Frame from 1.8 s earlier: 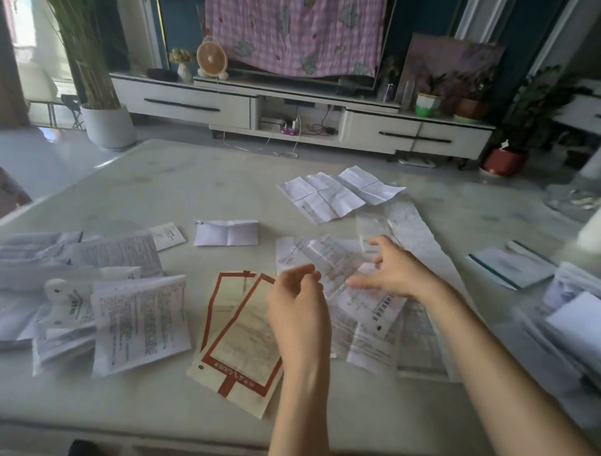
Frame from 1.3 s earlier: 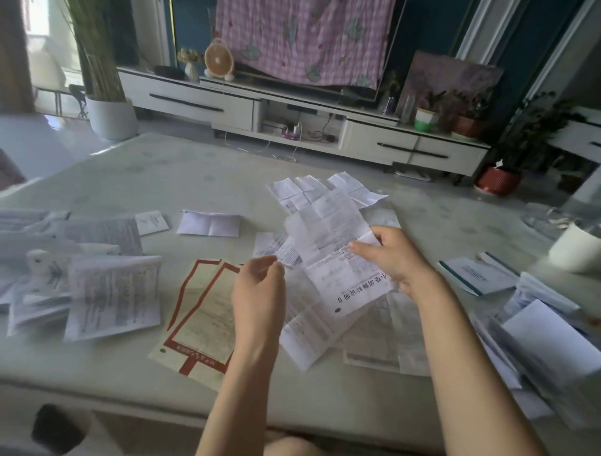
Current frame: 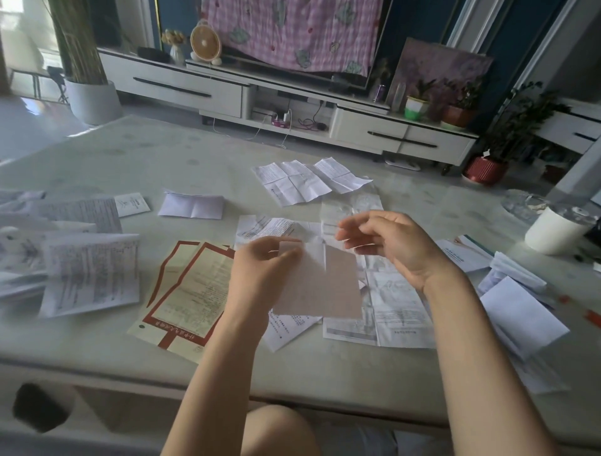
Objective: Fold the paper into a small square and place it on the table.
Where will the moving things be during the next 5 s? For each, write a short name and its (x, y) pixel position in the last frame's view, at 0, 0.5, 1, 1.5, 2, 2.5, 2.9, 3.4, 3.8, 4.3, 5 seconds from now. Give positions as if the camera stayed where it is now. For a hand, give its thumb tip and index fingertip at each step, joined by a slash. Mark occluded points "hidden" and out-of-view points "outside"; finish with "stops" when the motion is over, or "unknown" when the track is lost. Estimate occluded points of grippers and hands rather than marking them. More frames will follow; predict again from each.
white leaflet with bold heading and blank back: (319, 279) (335, 245) (325, 250) (321, 250) (327, 247) (330, 298) (327, 296) (322, 288) (308, 280) (322, 241) (306, 249)
left hand: (297, 251)/(307, 244) (318, 245)/(320, 245) (302, 243)/(307, 243) (298, 240)/(304, 245) (302, 237)/(307, 247) (314, 239)/(316, 240) (297, 234)/(298, 239) (282, 236)/(291, 241) (273, 230)/(285, 234) (301, 239)/(306, 233) (293, 235)/(303, 238)
right hand: (356, 229)/(335, 229) (339, 223)/(344, 223) (333, 245)/(322, 234) (328, 236)/(330, 228) (332, 209)/(331, 213) (306, 251)/(296, 251) (305, 250)/(294, 254) (312, 250)/(308, 261) (340, 248)/(337, 250) (325, 221)/(326, 223) (330, 239)/(310, 237)

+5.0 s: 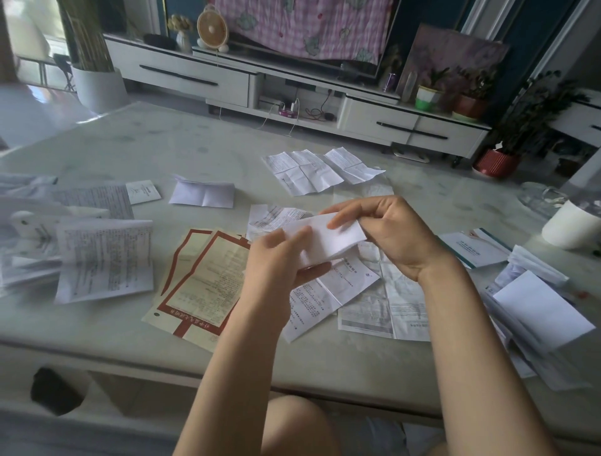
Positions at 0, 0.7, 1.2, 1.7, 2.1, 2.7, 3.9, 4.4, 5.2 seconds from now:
white leaflet with bold heading and blank back: (324, 239) (283, 237) (208, 211) (205, 201) stops
white creased printed leaflet: (327, 291) (327, 291) (327, 291) (327, 291) (331, 268) (345, 238) (335, 227) (332, 231) (313, 241)
left hand: (310, 224)/(321, 227) (249, 210)/(270, 229) (202, 237)/(192, 223) (257, 233)/(254, 218) (271, 235)/(271, 220) (301, 234)/(301, 235) (316, 232)/(326, 228) (297, 207)/(321, 217) (291, 217)/(302, 221)
right hand: (348, 229)/(328, 226) (296, 238)/(296, 232) (221, 200)/(228, 200) (318, 239)/(332, 225) (341, 242)/(343, 232) (386, 202)/(391, 197) (336, 210)/(334, 204) (349, 227)/(344, 223) (311, 222)/(309, 218)

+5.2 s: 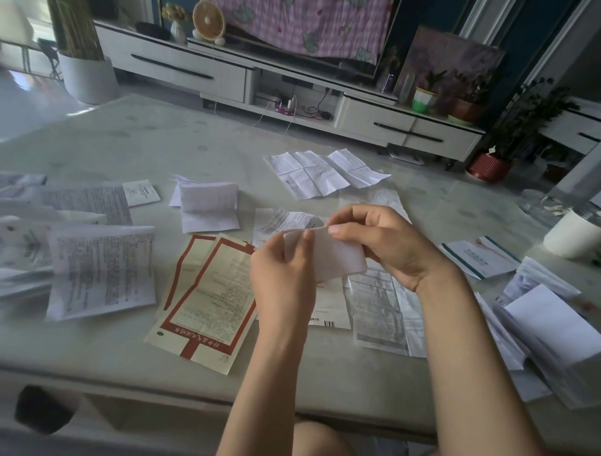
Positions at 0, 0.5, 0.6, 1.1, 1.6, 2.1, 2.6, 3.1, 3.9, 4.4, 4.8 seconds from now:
white creased printed leaflet: (331, 254) (321, 250) (323, 249) (294, 231) (229, 219) stops
cream leaflet with red border: (211, 304) (211, 304) (211, 304) (211, 304) (211, 304) (243, 243) (313, 225) (321, 233) (341, 301) (315, 269) (281, 216)
left hand: (307, 227)/(319, 232) (293, 225)/(310, 227) (295, 223)/(314, 229) (230, 229)/(248, 224) (183, 253)/(180, 230) (197, 255)/(188, 228) (286, 218)/(292, 226) (311, 229)/(332, 225) (327, 244)/(331, 252) (287, 223)/(293, 228) (195, 228)/(209, 222)
right hand: (326, 232)/(326, 229) (338, 226)/(339, 228) (339, 225)/(339, 228) (297, 223)/(299, 222) (245, 198)/(257, 195) (264, 250)/(264, 231) (333, 220)/(330, 216) (329, 223)/(336, 218) (319, 262)/(324, 264) (327, 252)/(324, 255) (312, 221)/(316, 227)

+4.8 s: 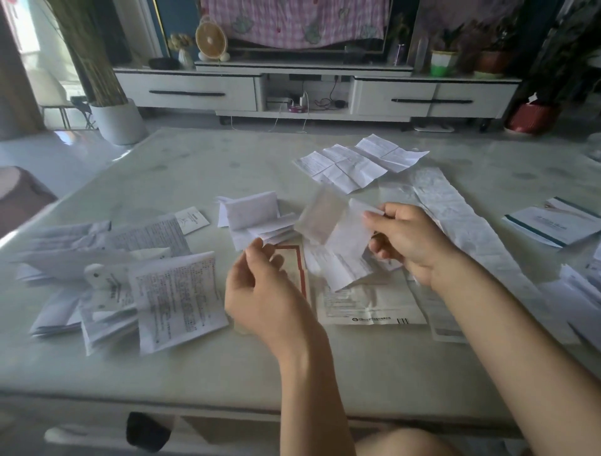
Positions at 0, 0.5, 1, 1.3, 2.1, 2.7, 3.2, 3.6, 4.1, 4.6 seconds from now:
cream leaflet with red border: (338, 222) (283, 225) stops
cream leaflet with red border: (291, 270) (291, 270) (267, 276) (298, 230) (328, 244) (276, 222) (270, 239) stops
white densely printed leaflet: (347, 223) (347, 223) (347, 223) (347, 223) (347, 223) (347, 223) (347, 223) (344, 222) (408, 222) (441, 255)
left hand: (252, 247)/(265, 240) (241, 284)/(229, 259) (231, 289)/(216, 264) (240, 246)/(203, 259) (308, 255)/(297, 228) unknown
right hand: (361, 218)/(368, 224) (289, 199)/(299, 183) (275, 284)/(263, 253) (308, 221)/(310, 195) (346, 243)/(346, 234) (289, 218)/(295, 210) (355, 230)/(366, 216) (350, 225)/(345, 221) (377, 221)/(363, 219) (407, 242)/(402, 245)

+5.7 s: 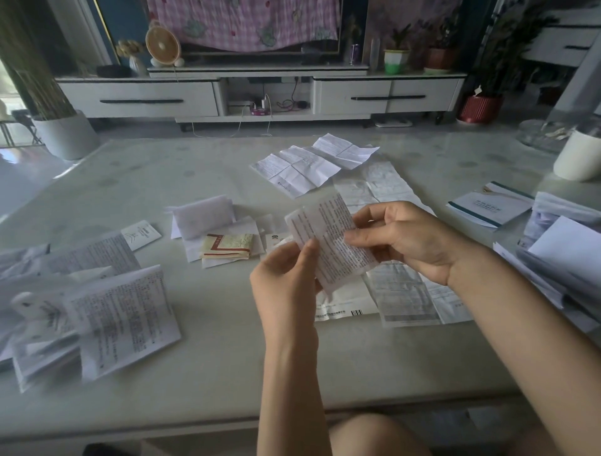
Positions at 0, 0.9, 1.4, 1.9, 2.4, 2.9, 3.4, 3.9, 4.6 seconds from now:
white densely printed leaflet: (331, 240) (328, 254) (308, 249) (272, 232) (234, 231) stops
small white printed leaflet: (287, 264) (287, 264) (287, 264) (287, 264) (287, 264) (298, 260) (329, 217) (309, 236) (335, 281)
left hand: (316, 238)/(325, 236) (322, 239)/(334, 239) (305, 234)/(315, 230) (226, 262)/(240, 259) (221, 282)/(216, 267) (259, 263)/(256, 246) (302, 220)/(323, 228) (293, 232)/(305, 243) (320, 236)/(324, 235)
right hand: (339, 240)/(342, 229) (347, 223)/(325, 227) (303, 219)/(297, 231) (287, 218)/(289, 229) (258, 198)/(269, 215) (315, 275)/(297, 228) (351, 218)/(332, 190) (358, 249)/(311, 215) (317, 262)/(322, 261)

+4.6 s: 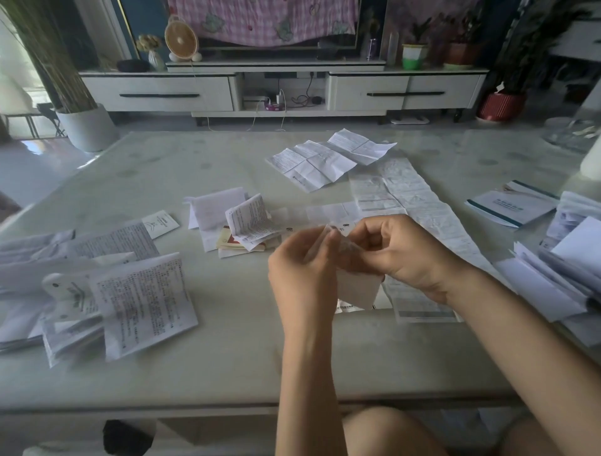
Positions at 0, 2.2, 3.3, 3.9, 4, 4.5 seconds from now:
small white printed leaflet: (352, 273) (237, 280) stops
off-white leaflet with black stripes: (376, 303) (334, 238) (362, 237) (364, 245) (365, 251) (356, 249)
left hand: (337, 229)/(341, 227) (261, 236)/(249, 227) (338, 248)/(350, 242) (331, 249)/(344, 239) (326, 254)/(340, 233) (337, 231)/(344, 232)
right hand: (333, 254)/(338, 254) (331, 218)/(343, 224) (362, 234)/(349, 229) (368, 237)/(352, 226) (374, 237)/(360, 236) (378, 213)/(349, 208)

